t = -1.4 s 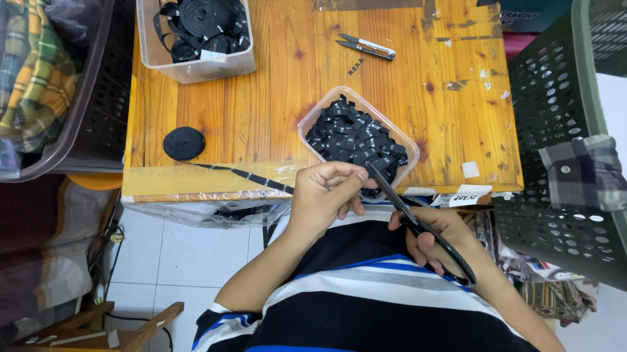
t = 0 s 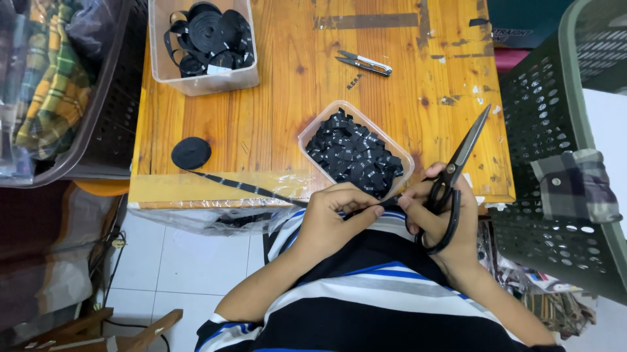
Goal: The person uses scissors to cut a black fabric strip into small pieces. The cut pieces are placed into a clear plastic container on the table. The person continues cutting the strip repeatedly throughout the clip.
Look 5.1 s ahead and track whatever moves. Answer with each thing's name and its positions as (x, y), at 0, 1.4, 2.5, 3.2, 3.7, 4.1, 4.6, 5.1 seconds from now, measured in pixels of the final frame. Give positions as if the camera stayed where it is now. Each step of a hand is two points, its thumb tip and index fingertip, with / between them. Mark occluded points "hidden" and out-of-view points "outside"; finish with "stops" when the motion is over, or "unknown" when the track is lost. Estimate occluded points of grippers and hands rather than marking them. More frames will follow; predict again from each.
large black scissors: (448, 181) (415, 217) (411, 214) (421, 188) (455, 187) (437, 234) (414, 219) (412, 219)
left hand: (382, 212)/(383, 203) (362, 181)/(365, 175) (360, 180)/(363, 176) (387, 214)/(381, 197) (372, 198)/(373, 191) (364, 191)/(368, 187) stops
right hand: (400, 200)/(426, 174) (402, 230)/(393, 211) (398, 226)/(391, 205) (385, 207)/(398, 172) (424, 228)/(434, 170) (421, 246)/(408, 219) (398, 231)/(392, 215) (397, 229)/(392, 212)

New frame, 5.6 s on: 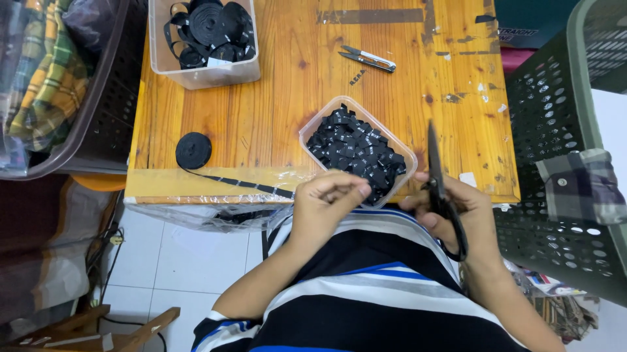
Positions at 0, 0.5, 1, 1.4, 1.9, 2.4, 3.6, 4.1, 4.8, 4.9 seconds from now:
large black scissors: (440, 196) (433, 185) (451, 219) (420, 223) (410, 215) (408, 214) (418, 192) (443, 178) (426, 226) (421, 222)
left hand: (369, 190)/(368, 183) (385, 209)/(381, 196) (364, 187)/(364, 180) (368, 184)/(367, 176) (369, 187)/(367, 179) (370, 188)/(368, 179) (390, 219)/(384, 203) (378, 205)/(378, 196) (375, 190)/(373, 180) (376, 192)/(374, 182)
right hand: (415, 216)/(417, 172) (393, 203)/(409, 175) (432, 253)/(421, 200) (397, 236)/(390, 205) (384, 225)/(381, 198) (382, 224)/(379, 196) (383, 213)/(396, 174) (411, 197)/(425, 161) (403, 244)/(397, 210) (395, 238)/(390, 206)

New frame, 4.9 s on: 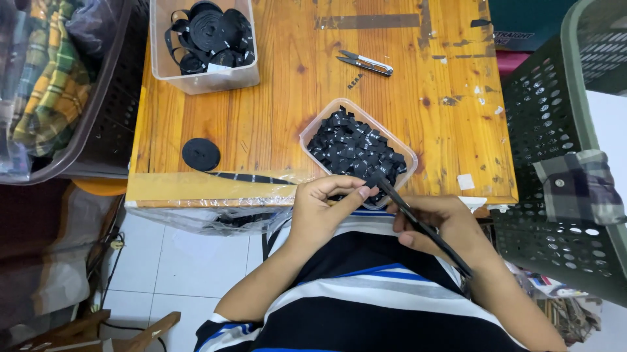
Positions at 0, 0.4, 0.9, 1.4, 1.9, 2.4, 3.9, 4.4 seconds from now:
large black scissors: (418, 223) (404, 215) (405, 214) (424, 199) (425, 192) (440, 213) (410, 214) (409, 215)
left hand: (373, 194)/(371, 184) (370, 193)/(368, 184) (370, 193)/(370, 185) (360, 191)/(358, 182) (384, 215)/(380, 201) (368, 193)/(366, 188) stops
right hand: (393, 239)/(388, 207) (384, 227)/(378, 202) (382, 227)/(378, 202) (403, 227)/(401, 183) (387, 211)/(401, 184) (410, 249)/(411, 190) (386, 231)/(382, 205) (385, 229)/(383, 205)

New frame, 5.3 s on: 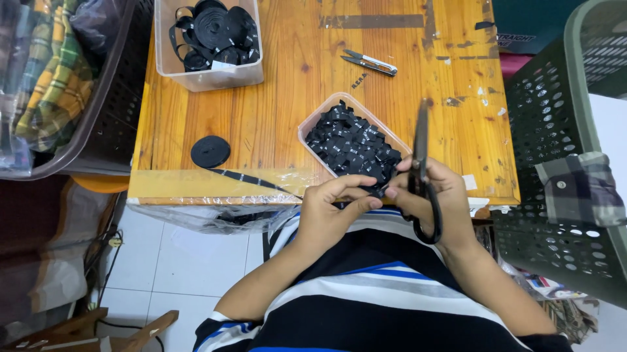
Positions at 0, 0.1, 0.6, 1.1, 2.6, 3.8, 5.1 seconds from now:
large black scissors: (421, 176) (431, 171) (443, 221) (419, 212) (409, 205) stops
left hand: (382, 203)/(379, 183) (376, 200)/(372, 184) (368, 190)/(368, 181) (351, 173)/(352, 165) (370, 183)/(372, 177) stops
right hand: (382, 195)/(396, 169) (392, 183)/(409, 159) (423, 240)/(413, 212) (398, 233)/(391, 203) (388, 219)/(381, 198) (389, 217)/(383, 202) (387, 219)/(384, 206)

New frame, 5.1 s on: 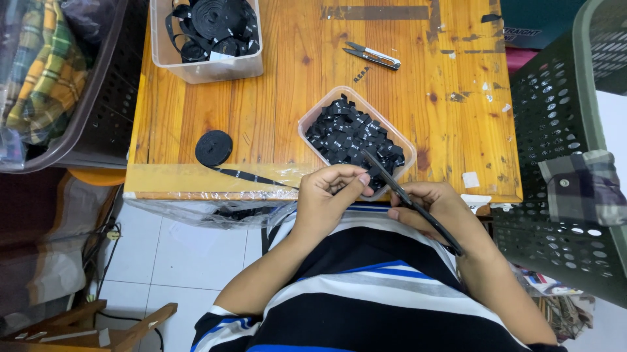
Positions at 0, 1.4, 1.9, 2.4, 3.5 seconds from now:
large black scissors: (409, 201) (431, 216) (424, 203) (417, 207) (408, 200)
left hand: (369, 178)/(371, 172) (369, 176)/(371, 170) (363, 168)/(365, 159) (375, 177)/(376, 172) (374, 176)/(376, 175)
right hand: (389, 216)/(386, 203) (406, 235)/(403, 207) (402, 222)/(396, 199) (393, 223)/(385, 199) (386, 215)/(381, 188)

